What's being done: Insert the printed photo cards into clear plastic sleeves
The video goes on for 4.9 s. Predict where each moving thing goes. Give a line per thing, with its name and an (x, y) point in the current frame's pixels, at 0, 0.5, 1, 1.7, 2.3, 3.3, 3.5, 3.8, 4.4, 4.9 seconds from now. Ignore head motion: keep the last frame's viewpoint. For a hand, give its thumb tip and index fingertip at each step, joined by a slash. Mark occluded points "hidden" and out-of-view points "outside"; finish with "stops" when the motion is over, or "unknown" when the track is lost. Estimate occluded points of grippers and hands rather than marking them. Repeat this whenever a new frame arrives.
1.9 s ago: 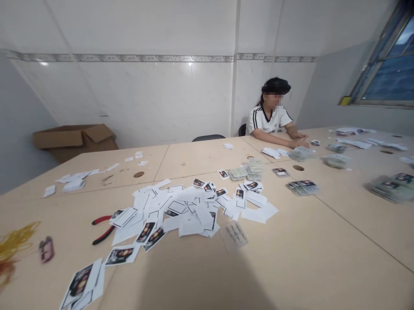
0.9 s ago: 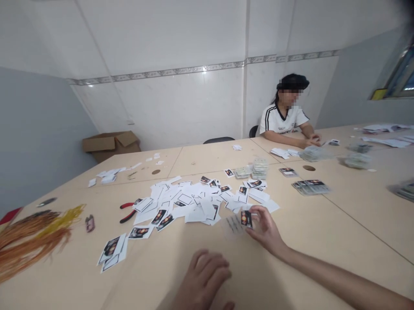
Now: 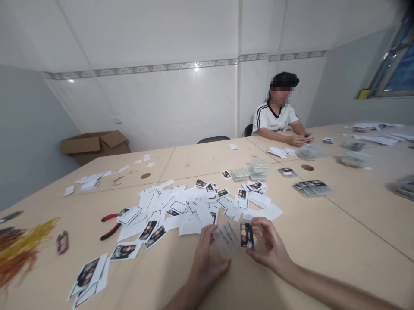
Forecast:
dark printed photo card: (247, 235) (229, 243) (234, 239) (232, 242) (232, 238) (235, 236) (234, 240) (233, 241) (231, 246) (230, 248)
clear plastic sleeve: (226, 239) (226, 246) (228, 252) (228, 252) (232, 256) (230, 249) stops
left hand: (224, 259)/(220, 228) (236, 265)/(226, 239) (233, 264)/(234, 237) (236, 260)/(234, 237) (240, 262)/(235, 237) (238, 265)/(225, 228) (239, 265)/(228, 228) (238, 266)/(228, 227) (237, 275)/(229, 227) (236, 276)/(229, 227)
right hand: (248, 250)/(253, 226) (231, 260)/(236, 232) (237, 256)/(242, 229) (237, 260)/(240, 234) (239, 262)/(237, 249) (238, 252)/(239, 235) (237, 259)/(238, 238) (237, 260)/(237, 240) (236, 267)/(233, 244) unknown

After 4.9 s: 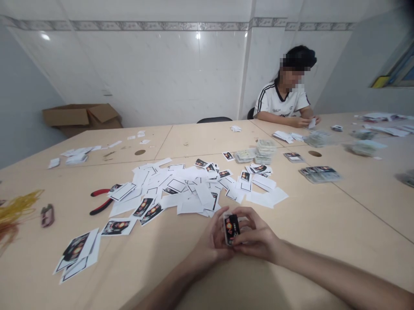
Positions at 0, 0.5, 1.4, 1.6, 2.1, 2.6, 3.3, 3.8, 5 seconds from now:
left hand: (238, 257)/(230, 208) (238, 261)/(232, 208) (239, 260)/(232, 208) (239, 261)/(232, 208) (238, 259)/(232, 208) (238, 260)/(232, 208) (232, 253)/(232, 209) (236, 249)/(232, 208) (237, 246)/(233, 209)

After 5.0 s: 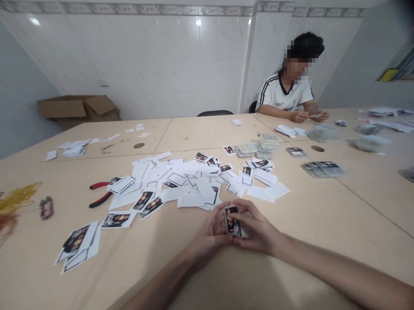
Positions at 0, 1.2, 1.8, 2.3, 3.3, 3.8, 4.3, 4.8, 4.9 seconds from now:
left hand: (237, 240)/(234, 203) (236, 233)/(234, 203) (231, 220)/(233, 208) (230, 217)/(231, 210) (230, 219)/(231, 210) (237, 236)/(234, 206) stops

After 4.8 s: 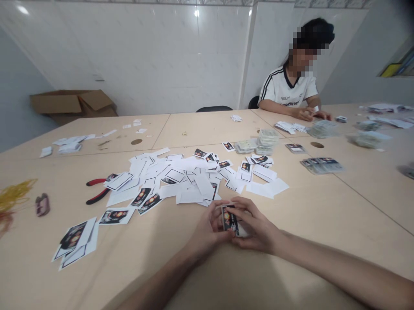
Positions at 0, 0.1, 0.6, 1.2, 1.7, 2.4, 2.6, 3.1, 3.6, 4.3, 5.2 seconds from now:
dark printed photo card: (230, 220) (230, 220) (228, 220) (226, 220) (237, 229) (242, 239) (243, 240) (245, 241) (245, 245) (236, 215) (241, 221)
clear plastic sleeve: (234, 221) (234, 221) (234, 222) (234, 219) (237, 220) (240, 229) (242, 230) (243, 233) (244, 235) (231, 209) (236, 216)
left hand: (237, 233)/(231, 204) (237, 233)/(231, 204) (239, 235)/(229, 207) (239, 233)/(223, 209) (236, 226)/(225, 216) (242, 239)/(238, 208) (241, 241)/(236, 212) (241, 239)/(234, 216) (238, 232)/(232, 219) (237, 228)/(225, 201) (240, 232)/(232, 209)
right hand: (236, 239)/(227, 210) (236, 238)/(227, 210) (237, 244)/(229, 206) (241, 208)/(236, 198) (243, 204)/(239, 200) (238, 209)/(228, 209) (238, 210)/(229, 212) (238, 212)/(229, 214) (238, 215)/(228, 217) (238, 220)/(230, 196) (234, 220)/(235, 216)

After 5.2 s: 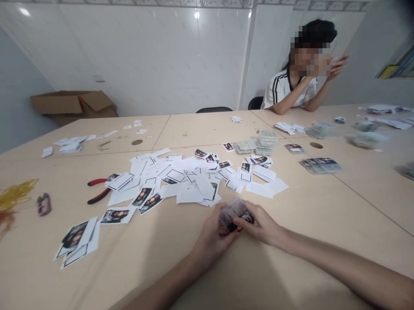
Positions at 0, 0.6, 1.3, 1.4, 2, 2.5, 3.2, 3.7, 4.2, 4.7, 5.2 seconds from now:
dark printed photo card: (241, 220) (238, 223) (240, 225) (240, 224) (246, 217) (244, 221) (243, 215) (239, 220) (235, 216) (239, 219) (235, 212)
clear plastic sleeve: (235, 215) (232, 216) (232, 220) (233, 219) (241, 224) (241, 227) (243, 215) (238, 219) (235, 215) (238, 218) (235, 214)
left hand: (240, 231)/(232, 209) (239, 231)/(233, 210) (237, 233)/(228, 207) (236, 233)/(229, 201) (240, 238)/(231, 227) (242, 235)/(240, 218) (242, 233)/(239, 230) (240, 231)/(239, 238) (239, 226)/(241, 226) (240, 230)/(245, 228) (236, 224)/(235, 220)
right hand: (234, 219)/(235, 216) (239, 209)/(238, 217) (239, 209)/(246, 217) (239, 207)/(245, 219) (242, 204)/(243, 210) (241, 210)/(241, 222) (239, 219)/(241, 207) (246, 205)/(234, 204) (242, 211)/(232, 197) (248, 208)/(237, 211) (243, 209)/(233, 198)

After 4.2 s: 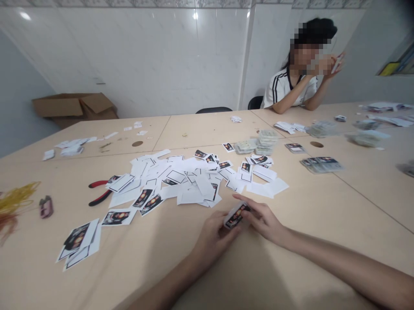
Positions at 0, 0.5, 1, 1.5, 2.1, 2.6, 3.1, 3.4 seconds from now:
dark printed photo card: (236, 216) (239, 220) (235, 213) (237, 218) (236, 216) (239, 195) (322, 160) (310, 160)
clear plastic sleeve: (235, 215) (239, 219) (236, 214) (240, 225) (239, 221) (243, 200) (324, 164) (312, 163)
left hand: (240, 227)/(242, 227) (241, 231)/(246, 229) (237, 225)/(236, 220) (239, 225)/(238, 230) (239, 227)/(237, 225) (237, 229)/(230, 212) (234, 224)/(236, 224) (234, 225)/(237, 226)
right hand: (243, 212)/(233, 198) (249, 208)/(238, 212) (244, 209)/(234, 199) (241, 206)/(235, 213) (242, 204)/(232, 206) (243, 209)/(244, 176) (324, 160)/(331, 154) (309, 165)/(320, 158)

